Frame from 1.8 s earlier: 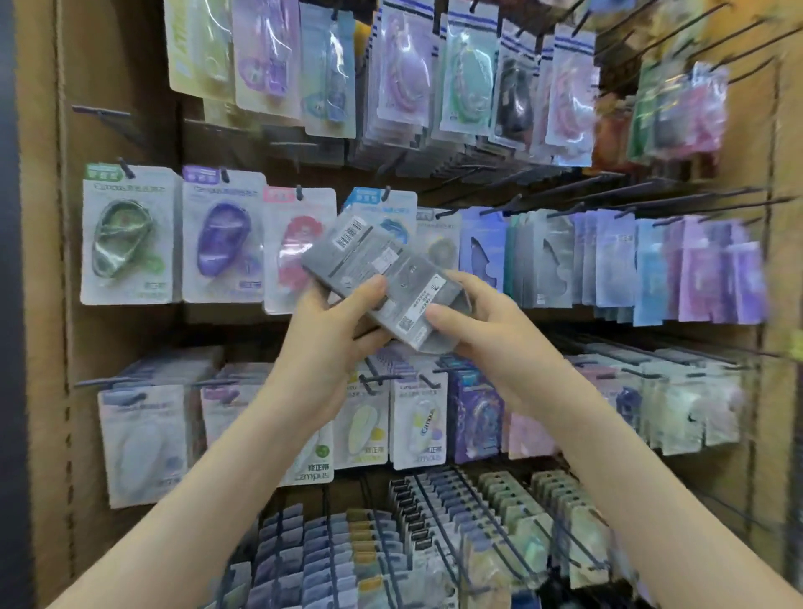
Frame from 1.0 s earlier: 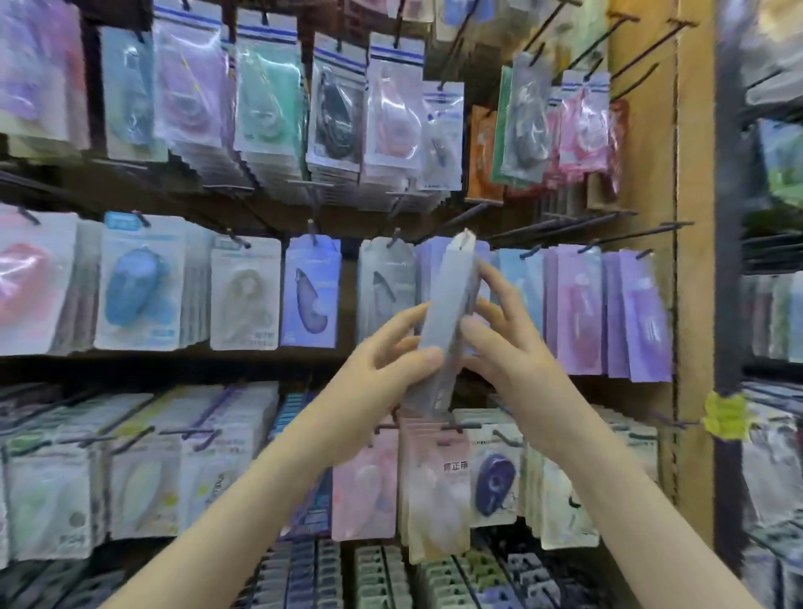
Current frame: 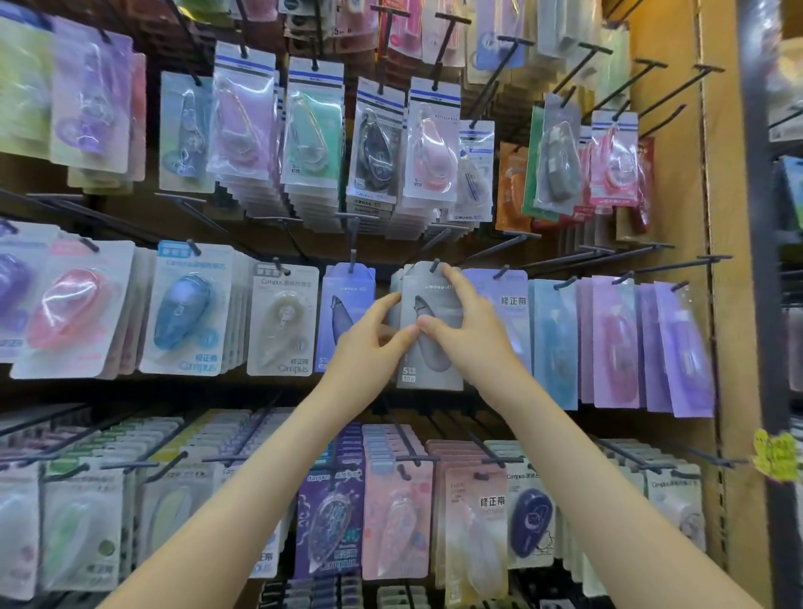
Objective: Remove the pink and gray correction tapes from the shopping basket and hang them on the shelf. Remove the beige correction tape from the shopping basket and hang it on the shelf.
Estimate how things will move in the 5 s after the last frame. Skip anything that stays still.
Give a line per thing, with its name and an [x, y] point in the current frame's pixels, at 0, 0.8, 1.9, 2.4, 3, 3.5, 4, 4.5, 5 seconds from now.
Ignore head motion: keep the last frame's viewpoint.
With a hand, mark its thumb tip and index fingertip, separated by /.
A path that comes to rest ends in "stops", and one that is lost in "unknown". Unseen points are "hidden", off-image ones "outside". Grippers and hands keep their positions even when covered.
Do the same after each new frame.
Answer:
left hand: [417, 322]/[404, 288] outside/[564, 561] unknown
right hand: [419, 309]/[441, 256] outside/[584, 554] unknown

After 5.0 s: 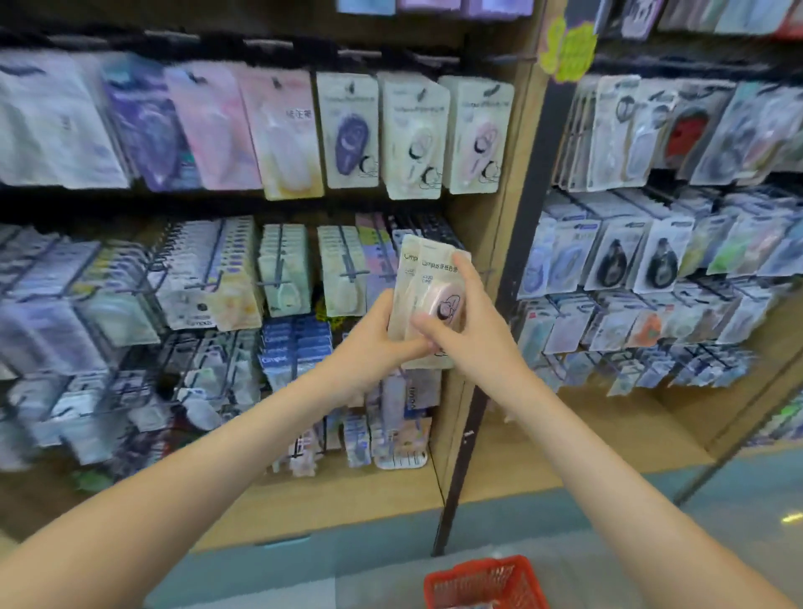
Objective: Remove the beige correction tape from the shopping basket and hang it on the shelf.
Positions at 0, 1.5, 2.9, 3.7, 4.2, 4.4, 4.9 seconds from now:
beige card with pale pink correction tape: [438, 305] [491, 141] [490, 143] stops
beige card with pale correction tape: [406, 295] [388, 140] [417, 140] stops
left hand: [440, 340]/[429, 291] [398, 161]/[396, 136] [421, 181]/[430, 120] [429, 178]/[431, 116] [466, 273]/[465, 218] [530, 393]/[530, 355] outside
right hand: [417, 310]/[451, 246] [477, 136]/[498, 76] [484, 134]/[506, 81] [473, 135]/[497, 96] [491, 244]/[510, 198] [555, 385]/[565, 351] outside

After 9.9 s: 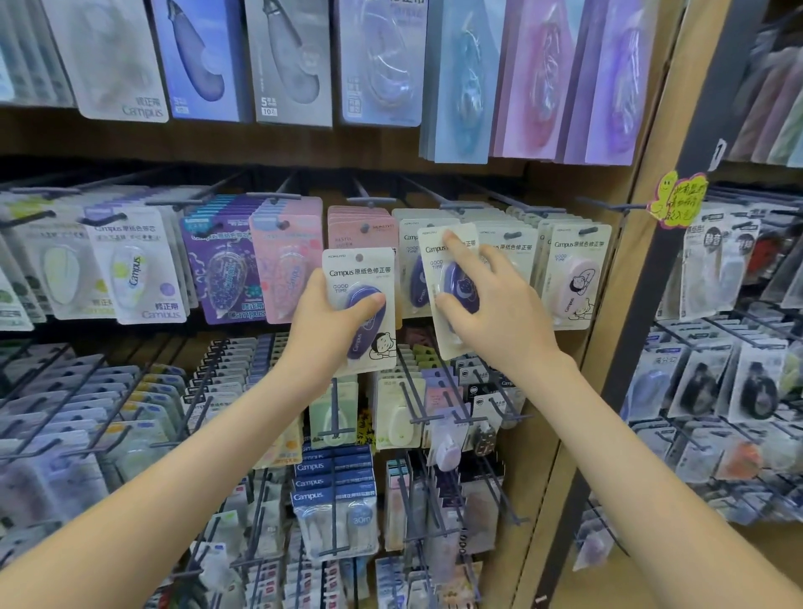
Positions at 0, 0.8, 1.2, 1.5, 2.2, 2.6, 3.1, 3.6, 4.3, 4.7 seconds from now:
beige card with dark purple correction tape: [453, 288] [451, 286] [434, 281] [425, 268] [428, 240] hidden hidden hidden hidden hidden
beige card with dark purple correction tape: [360, 310] [356, 312] [349, 312] [356, 316] [441, 307] [443, 286] [440, 286] [434, 278] stops
left hand: [378, 294]/[358, 270] [372, 294]/[353, 269] [366, 295]/[348, 269] [373, 296]/[353, 272] [414, 259]/[436, 264] [368, 310]/[370, 265] [368, 329]/[370, 270] [353, 324]/[366, 277] [529, 537]/[535, 485] outside
right hand: [443, 285]/[451, 222] [436, 281]/[447, 221] [417, 279]/[432, 226] [409, 276]/[424, 231] [409, 304]/[454, 231] [407, 282]/[448, 212] [404, 282]/[448, 215] [404, 277]/[447, 219] [549, 515]/[564, 461] outside

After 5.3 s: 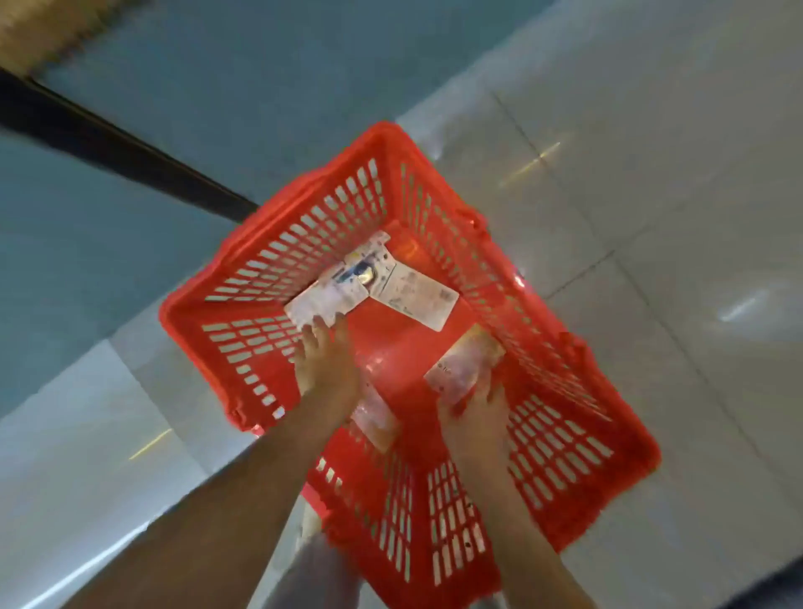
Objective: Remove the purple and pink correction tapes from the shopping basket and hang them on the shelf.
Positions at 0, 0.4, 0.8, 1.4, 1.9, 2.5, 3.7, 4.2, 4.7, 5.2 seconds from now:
lavender correction tape pack: [325, 301] [347, 314] [381, 318] hidden hidden hidden hidden hidden hidden hidden
pink and yellow correction tape pack: [464, 364] [449, 359] [452, 370] hidden hidden hidden hidden hidden hidden hidden
left hand: [358, 363]/[336, 315] [365, 347]/[364, 309] [381, 345]/[380, 302] unknown
right hand: [443, 397]/[488, 368] [441, 371]/[471, 350] [447, 366]/[475, 340] unknown

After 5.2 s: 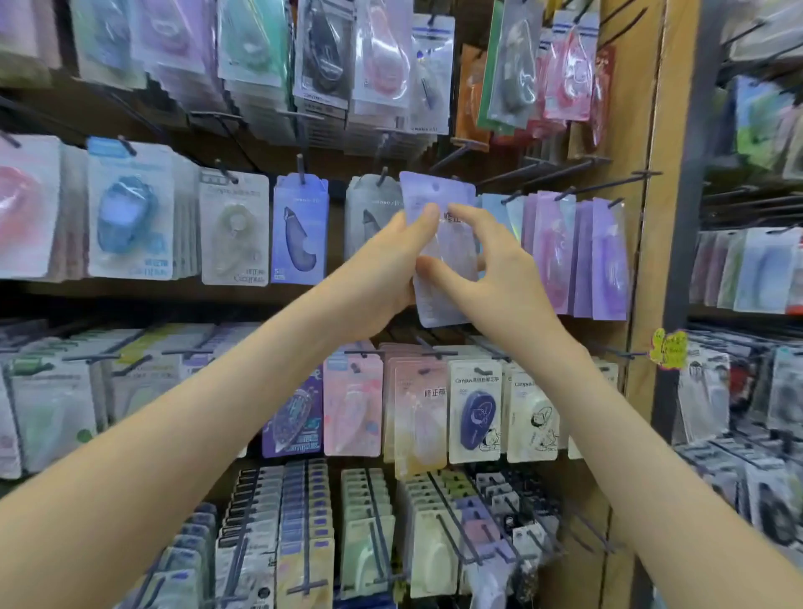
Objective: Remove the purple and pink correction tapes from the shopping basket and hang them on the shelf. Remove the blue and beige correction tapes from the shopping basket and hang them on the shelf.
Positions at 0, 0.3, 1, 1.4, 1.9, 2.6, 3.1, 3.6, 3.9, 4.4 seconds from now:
lavender correction tape pack: [442, 249] [456, 236] [453, 229] [445, 235] hidden hidden hidden hidden hidden hidden
left hand: [435, 206]/[456, 215] [404, 257]/[401, 211] [385, 256]/[383, 208] [406, 262]/[408, 226] outside outside outside outside outside outside
right hand: [419, 252]/[447, 198] [442, 233]/[463, 188] [444, 224]/[459, 181] [437, 261]/[468, 206] outside outside outside outside outside outside

